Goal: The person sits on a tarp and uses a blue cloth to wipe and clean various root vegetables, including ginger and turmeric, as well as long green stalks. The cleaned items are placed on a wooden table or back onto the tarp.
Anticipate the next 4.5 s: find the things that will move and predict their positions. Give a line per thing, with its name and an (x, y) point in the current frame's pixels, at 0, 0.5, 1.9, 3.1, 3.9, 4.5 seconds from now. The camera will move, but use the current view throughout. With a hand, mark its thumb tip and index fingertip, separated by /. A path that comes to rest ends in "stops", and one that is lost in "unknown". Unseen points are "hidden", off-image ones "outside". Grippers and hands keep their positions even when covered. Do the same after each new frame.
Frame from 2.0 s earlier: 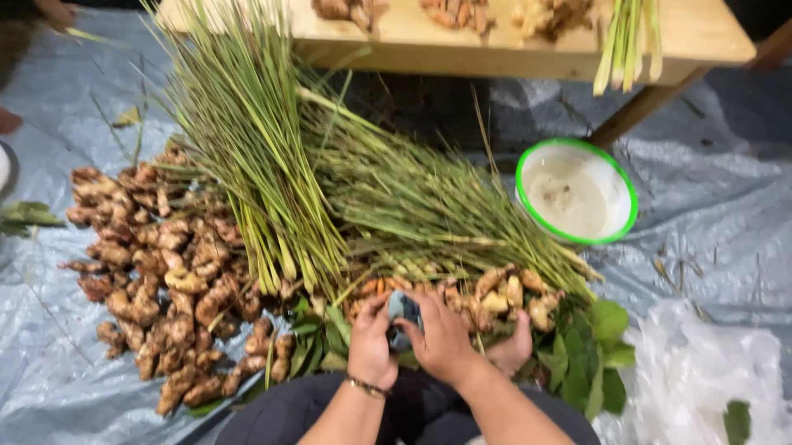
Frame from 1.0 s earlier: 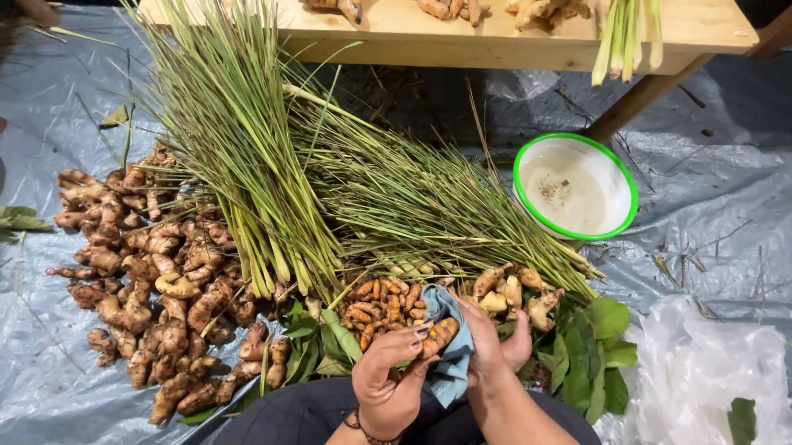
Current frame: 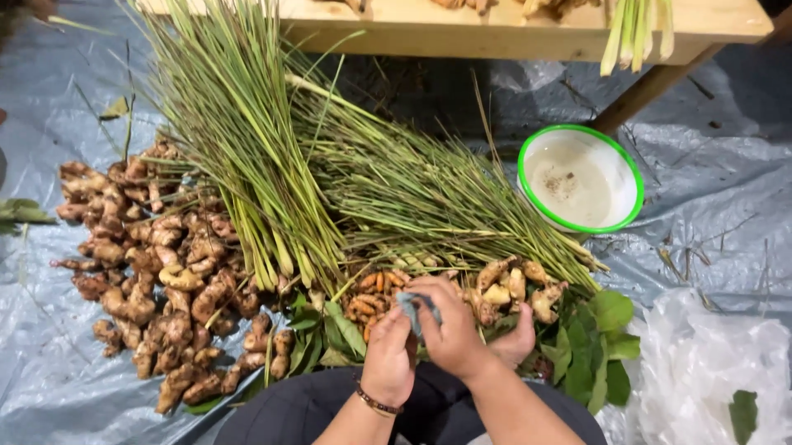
blue cloth: (415, 309) (451, 301) (409, 317) (409, 327) (433, 331) (389, 309)
orange turmeric root: (419, 315) (436, 317) hidden hidden (412, 330) hidden
left hand: (408, 317)/(422, 305) (428, 330)/(438, 306) (407, 315)/(413, 302) (388, 311)/(396, 298) (387, 311)/(412, 315) (386, 304)/(397, 285)
right hand: (420, 311)/(408, 291) (462, 274)/(444, 271) (406, 314)/(402, 289) (397, 329)/(405, 304) (436, 289)/(427, 286) (396, 327)/(384, 290)

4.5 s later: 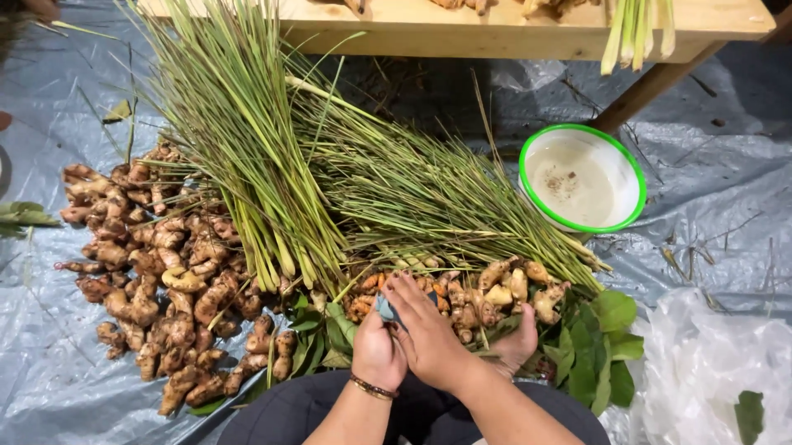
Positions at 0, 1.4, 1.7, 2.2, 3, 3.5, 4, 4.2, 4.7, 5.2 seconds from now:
blue cloth: (390, 308) (402, 312) (409, 334) (446, 306) (396, 313) (415, 323) (403, 296) (407, 315) (412, 291) (407, 302)
orange turmeric root: hidden hidden hidden (428, 324) (415, 298) (406, 281) (398, 272) (396, 281) (408, 316) hidden
left hand: (386, 303)/(397, 285) (379, 295)/(396, 291) (395, 308)/(409, 294) (417, 318)/(439, 308) (388, 305)/(411, 281) (388, 276)/(410, 253) (388, 276)/(401, 247) (392, 277)/(405, 253) (406, 286)/(429, 263) (397, 288)/(410, 268)
right hand: (397, 326)/(384, 289) (406, 341)/(398, 314) (395, 339)/(394, 325) (433, 306)/(433, 295) (396, 337)/(393, 292) (439, 345)/(421, 324) (410, 338)/(397, 309) (414, 361)/(396, 334) (420, 328)/(408, 288) (407, 351)/(400, 317)

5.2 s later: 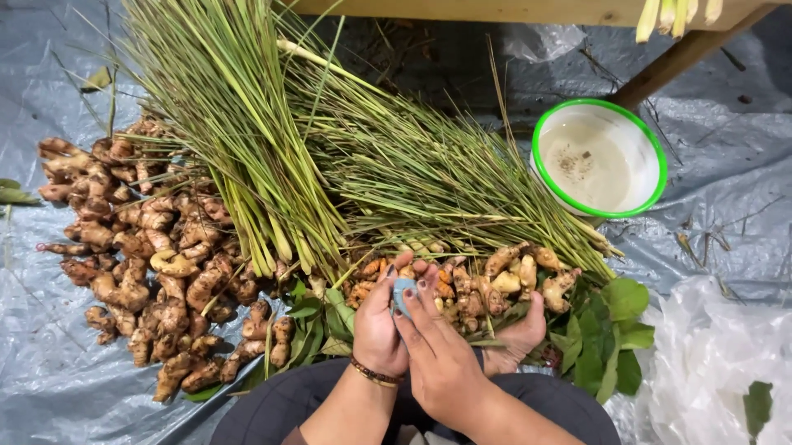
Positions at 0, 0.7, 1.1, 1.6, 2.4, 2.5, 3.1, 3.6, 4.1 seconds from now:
blue cloth: (403, 295) (421, 290) (469, 259) (430, 296) (435, 276) (451, 265) (398, 315) (438, 283) (448, 285)
orange turmeric root: hidden hidden (436, 307) (426, 319) (426, 309) (430, 299) (372, 269) (430, 293) (454, 316)
left hand: (393, 279)/(407, 257) (404, 296)/(433, 295) (420, 290)/(446, 273) (410, 291)/(430, 324) (416, 290)/(431, 307) (414, 286)/(442, 310) (354, 268)/(384, 273) (441, 304)/(449, 300) (438, 301)/(434, 321)
right hand: (404, 346)/(396, 312) (425, 296)/(415, 279) (492, 249)/(482, 239) (434, 293)/(438, 294) (448, 286)/(437, 264) (462, 272)/(459, 254) (414, 350)/(394, 325) (446, 296)/(443, 285) (480, 278)/(464, 282)

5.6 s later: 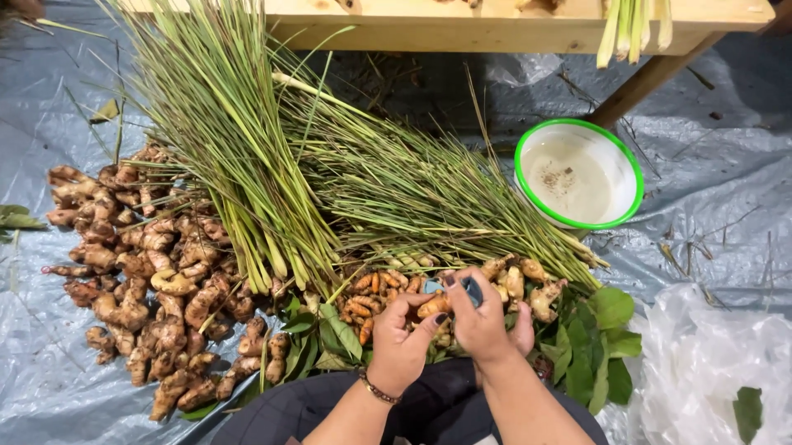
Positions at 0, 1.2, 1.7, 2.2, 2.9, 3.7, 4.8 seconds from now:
blue cloth: (460, 290) (421, 293) (453, 289) (459, 296) (450, 305) (468, 301) (466, 312)
orange turmeric root: (434, 305) (418, 311) (451, 316) (432, 309) (418, 315) (434, 314) (452, 310)
left hand: (436, 320)/(433, 301) (422, 321)/(418, 302) (445, 327)/(450, 318) (433, 326)/(432, 305) (430, 323)/(427, 306) (436, 332)/(437, 311) (440, 325)/(439, 309)
right hand: (451, 286)/(447, 289) (431, 300)/(418, 278) (470, 274)/(457, 269) (440, 294)/(442, 283) (429, 298)/(430, 285) (452, 289)/(445, 287) (479, 277)/(471, 268)

